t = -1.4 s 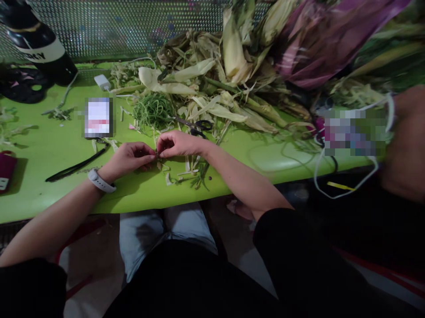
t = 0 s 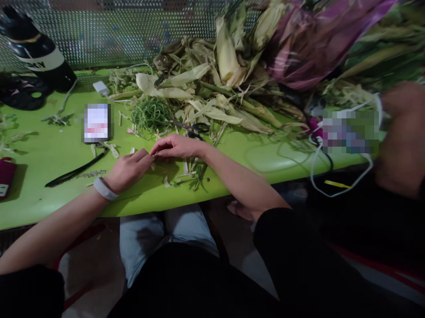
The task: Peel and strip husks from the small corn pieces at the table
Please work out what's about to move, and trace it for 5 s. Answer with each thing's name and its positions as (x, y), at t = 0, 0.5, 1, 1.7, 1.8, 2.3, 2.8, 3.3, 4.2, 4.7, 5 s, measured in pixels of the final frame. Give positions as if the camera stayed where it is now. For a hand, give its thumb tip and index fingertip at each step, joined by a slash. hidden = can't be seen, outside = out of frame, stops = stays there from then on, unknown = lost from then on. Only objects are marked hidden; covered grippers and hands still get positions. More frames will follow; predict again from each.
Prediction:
left hand: (151, 163)/(152, 163) (149, 163)/(153, 161) (150, 162)/(153, 160) (147, 161)/(149, 157) (146, 160)/(150, 158) (145, 160)/(152, 160) (145, 161)/(152, 160) (142, 159)/(148, 159) (146, 151)/(143, 156) (147, 161)/(146, 164) (148, 161)/(145, 166)
right hand: (158, 157)/(152, 157) (157, 156)/(153, 158) (158, 155)/(155, 156) (171, 151)/(168, 152) (171, 151)/(169, 152) (159, 160)/(165, 153) (160, 162)/(165, 157) (160, 153)/(164, 155) (155, 148)/(162, 151) (152, 159)/(162, 160) (153, 160)/(163, 161)

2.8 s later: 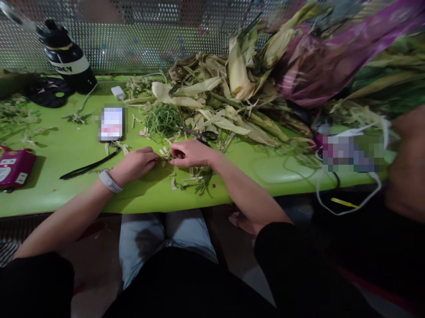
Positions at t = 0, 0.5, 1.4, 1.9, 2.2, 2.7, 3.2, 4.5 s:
left hand: (155, 162)/(162, 161) (153, 159)/(157, 160) (159, 152)/(156, 157) (160, 161)/(157, 164) (159, 162)/(156, 166) (158, 152)/(159, 152) (163, 160)/(162, 161) (160, 163)/(161, 160)
right hand: (169, 164)/(174, 159) (170, 155)/(173, 158) (169, 149)/(174, 153) (165, 160)/(172, 161) (164, 161)/(173, 162) (160, 155)/(167, 152) (168, 155)/(162, 152) (172, 161)/(161, 155)

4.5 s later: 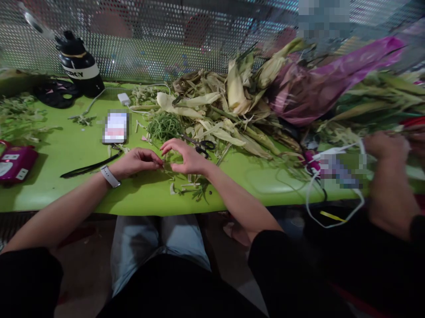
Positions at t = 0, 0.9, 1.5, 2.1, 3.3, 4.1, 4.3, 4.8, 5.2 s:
small pale corn husk piece: (165, 162) (162, 160) (164, 153) (163, 150) (165, 157) (163, 154) (161, 161) (164, 159) (164, 146)
left hand: (162, 167)/(163, 164) (158, 162)/(160, 155) (159, 159)/(165, 155) (158, 156)/(161, 152) (163, 157)/(158, 162) (158, 150)/(154, 155) (160, 153)/(157, 159) (160, 155)/(157, 160) (161, 153)/(165, 137)
right hand: (173, 166)/(163, 159) (165, 165)/(161, 161) (164, 157)/(158, 152) (168, 152)/(167, 153) (171, 156)/(173, 158) (169, 152)/(174, 156) (170, 154)/(171, 162) (167, 158)/(173, 164) (170, 141)/(170, 145)

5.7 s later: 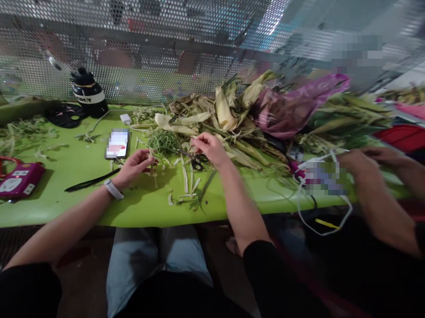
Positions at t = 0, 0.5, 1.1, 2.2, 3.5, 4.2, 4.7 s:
black-handled scissors: (193, 160) (193, 158) (185, 152) (177, 159) (179, 165) stops
right hand: (192, 143)/(194, 146) (199, 165)/(200, 161) (191, 161)/(192, 152) (183, 166)/(182, 158) (180, 174)/(184, 170) stops

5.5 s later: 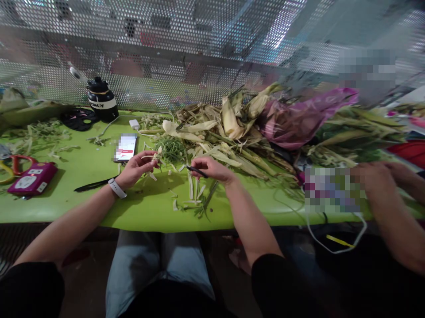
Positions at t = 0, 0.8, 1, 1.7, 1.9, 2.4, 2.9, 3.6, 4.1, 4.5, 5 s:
black-handled scissors: (191, 169) (183, 171) (183, 171) (182, 172) (182, 171) (183, 171) (183, 171) (178, 175) (182, 163) (176, 167) (177, 165)
small pale corn husk piece: (157, 157) (163, 163) (162, 162) (162, 161) (162, 161) (162, 160) (160, 161) (153, 156) (145, 150) (152, 153) (154, 153)
left hand: (156, 163)/(157, 155) (160, 169)/(162, 162) (160, 169)/(161, 162) (159, 168)/(162, 161) (159, 168)/(162, 160) (158, 168)/(162, 159) (157, 168)/(161, 159) (155, 161)/(152, 155) (148, 154)/(144, 148) (152, 158)/(148, 150) (155, 160)/(151, 152)
right hand: (189, 177)/(192, 175) (180, 178)/(184, 177) (180, 178)/(184, 177) (178, 180)/(183, 177) (179, 178)/(184, 176) (178, 178)/(185, 176) (178, 178)/(187, 176) (182, 180)/(183, 173) (182, 162)/(181, 174) (175, 168)/(176, 179) (174, 167)/(176, 176)

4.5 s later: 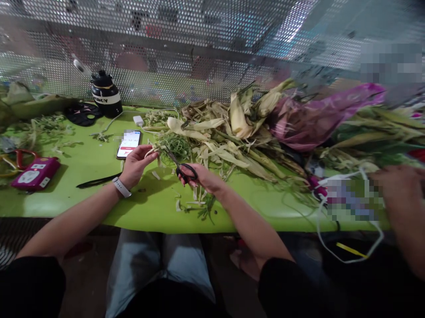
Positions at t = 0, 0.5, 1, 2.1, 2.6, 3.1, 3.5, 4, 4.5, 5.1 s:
black-handled scissors: (181, 166) (181, 164) (183, 165) (182, 167) (185, 166) (181, 170) (180, 170) (180, 170) (187, 162) (174, 178)
small pale corn husk piece: (156, 150) (157, 151) (157, 151) (151, 150) (160, 148) (154, 148) (157, 149) (161, 154) (160, 153) (161, 161)
left hand: (155, 156)/(152, 148) (158, 158)/(155, 149) (158, 159)/(155, 150) (155, 157)/(150, 150) (156, 156)/(157, 151) (150, 149)/(149, 150) (150, 152)/(151, 152) (154, 157)/(157, 156) (154, 156)/(154, 156) (162, 161)/(161, 158)
right hand: (179, 167)/(179, 178) (178, 167)/(180, 175) (178, 167)/(182, 175) (178, 172)/(183, 174) (178, 167)/(184, 172) (177, 176)/(183, 177) (175, 178)/(183, 176) (174, 177)/(183, 175) (179, 167)/(188, 168) (180, 183)/(182, 176)

